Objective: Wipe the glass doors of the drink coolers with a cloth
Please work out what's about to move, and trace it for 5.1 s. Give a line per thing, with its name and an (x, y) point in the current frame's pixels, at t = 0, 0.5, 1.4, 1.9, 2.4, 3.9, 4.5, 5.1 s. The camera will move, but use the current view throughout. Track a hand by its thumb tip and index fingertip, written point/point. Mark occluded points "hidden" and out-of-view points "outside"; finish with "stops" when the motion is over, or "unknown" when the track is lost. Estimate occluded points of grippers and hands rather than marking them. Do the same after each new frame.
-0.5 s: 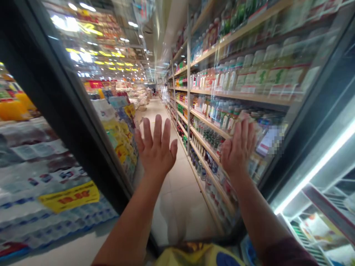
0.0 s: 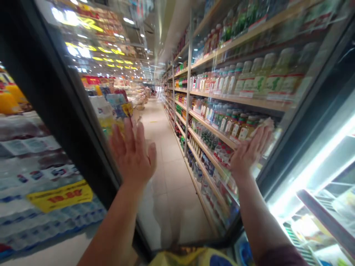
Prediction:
pale patterned cloth: (262, 132) (241, 85) (254, 125) (254, 153) (255, 135) hidden (238, 116) (184, 136)
black-framed glass cooler door: (187, 107) (184, 108) (186, 109) (185, 110) (182, 111) (188, 114) (186, 117) (175, 111)
left hand: (156, 145)/(143, 124) (148, 146)/(133, 127) (148, 146)/(135, 126) (148, 146)/(134, 126) (148, 148)/(135, 128) (151, 144)/(136, 124) (153, 139)/(140, 120) (152, 141)/(144, 123)
right hand: (235, 145)/(251, 129) (212, 110)/(225, 84) (232, 144)/(243, 127) (236, 162)/(248, 149) (235, 150)/(248, 134) (192, 68)/(191, 48) (219, 132)/(226, 112) (174, 151)/(172, 133)

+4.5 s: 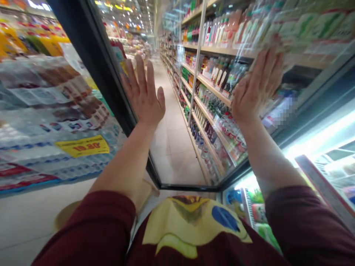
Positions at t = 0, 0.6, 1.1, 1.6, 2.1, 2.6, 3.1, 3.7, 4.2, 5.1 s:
pale patterned cloth: (267, 63) (197, 88) (191, 97) (189, 75) (198, 62) (217, 44) (236, 31) (306, 41) outside outside
black-framed glass cooler door: (200, 66) (187, 54) (185, 53) (194, 55) (207, 53) (212, 45) (210, 48) (213, 39) stops
left hand: (164, 88)/(147, 64) (162, 91)/(152, 68) (161, 92)/(152, 69) (162, 93)/(152, 69) (162, 94)/(149, 71) (161, 95)/(149, 71) (161, 95)/(149, 72) (153, 60)/(145, 36) (159, 2)/outside (156, 5)/outside
right hand: (236, 86)/(251, 60) (185, 104)/(183, 84) (186, 111)/(180, 92) (187, 93)/(182, 70) (197, 85)/(188, 62) (210, 69)/(204, 39) (224, 62)/(222, 30) (276, 59)/(304, 28) (254, 9)/outside (239, 1)/outside

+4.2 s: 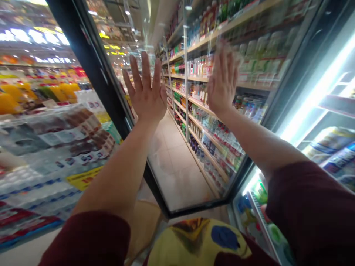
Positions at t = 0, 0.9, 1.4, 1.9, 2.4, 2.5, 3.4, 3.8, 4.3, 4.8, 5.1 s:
pale patterned cloth: (227, 56) (218, 58) (216, 89) (275, 50) (176, 25) outside outside (256, 4) (242, 54) (235, 82) (265, 102)
black-framed glass cooler door: (197, 96) (197, 95) (196, 96) (197, 95) (195, 95) (196, 95) (195, 93) (195, 83) (198, 83) (193, 85) (195, 86)
left hand: (168, 86)/(158, 62) (167, 87)/(158, 63) (165, 87)/(158, 63) (164, 89)/(159, 62) (164, 88)/(158, 63) (163, 89)/(158, 64) (164, 88)/(157, 64) (165, 87)/(157, 61) (164, 87)/(157, 61) (167, 114)/(160, 94) (167, 114)/(161, 93)
right hand: (214, 80)/(215, 59) (206, 78)/(203, 55) (212, 105)/(204, 92) (268, 31)/(263, 6) (178, 61)/(164, 44) (203, 33)/(197, 5) (163, 18)/outside (234, 33)/outside (226, 71)/(233, 50) (223, 96)/(223, 79) (255, 101)/(267, 89)

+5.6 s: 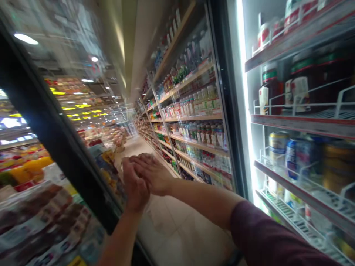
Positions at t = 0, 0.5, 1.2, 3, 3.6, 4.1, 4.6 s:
pale patterned cloth: (139, 161) (146, 171) (130, 159) (117, 119) (152, 148) (145, 155) (138, 172)
black-framed glass cooler door: (158, 137) (155, 132) (159, 129) (164, 137) (165, 136) (164, 139) (163, 144)
left hand: (140, 176)/(127, 159) (146, 177)/(144, 165) (141, 165)/(134, 151) (141, 130)/(134, 112) (164, 153)/(166, 138) (161, 161)/(156, 145) (157, 176)/(147, 165)
right hand: (143, 177)/(133, 163) (176, 149)/(175, 135) (179, 151)/(181, 136) (182, 156)/(183, 141) (184, 115)/(186, 100) stops

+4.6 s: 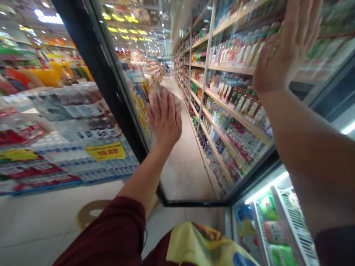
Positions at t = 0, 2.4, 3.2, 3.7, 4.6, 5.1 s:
pale patterned cloth: (164, 100) (185, 117) (207, 99) (196, 78) (163, 12) outside
black-framed glass cooler door: (202, 81) (207, 90) (211, 83) (210, 82) (217, 77) (220, 79)
left hand: (181, 116)/(175, 98) (196, 128)/(193, 112) (218, 111)/(223, 94) unknown
right hand: (276, 33)/outside (288, 47)/(250, 43) (274, 39)/(287, 2) (275, 40)/(285, 2) (270, 47)/(284, 5) (273, 43)/(286, 5)

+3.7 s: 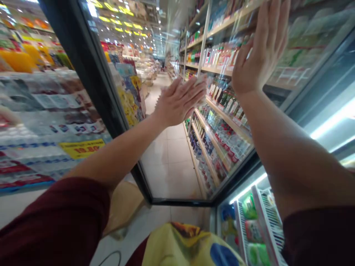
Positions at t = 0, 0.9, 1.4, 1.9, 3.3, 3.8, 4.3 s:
pale patterned cloth: (178, 70) outside outside outside outside outside (255, 3)
black-framed glass cooler door: (194, 78) (202, 73) (204, 76) (205, 73) (175, 48) (173, 50) (176, 57)
right hand: (256, 39)/(266, 0) (252, 46)/(265, 4) (254, 42)/(266, 4) (213, 6)/outside outside outside (224, 46)/outside

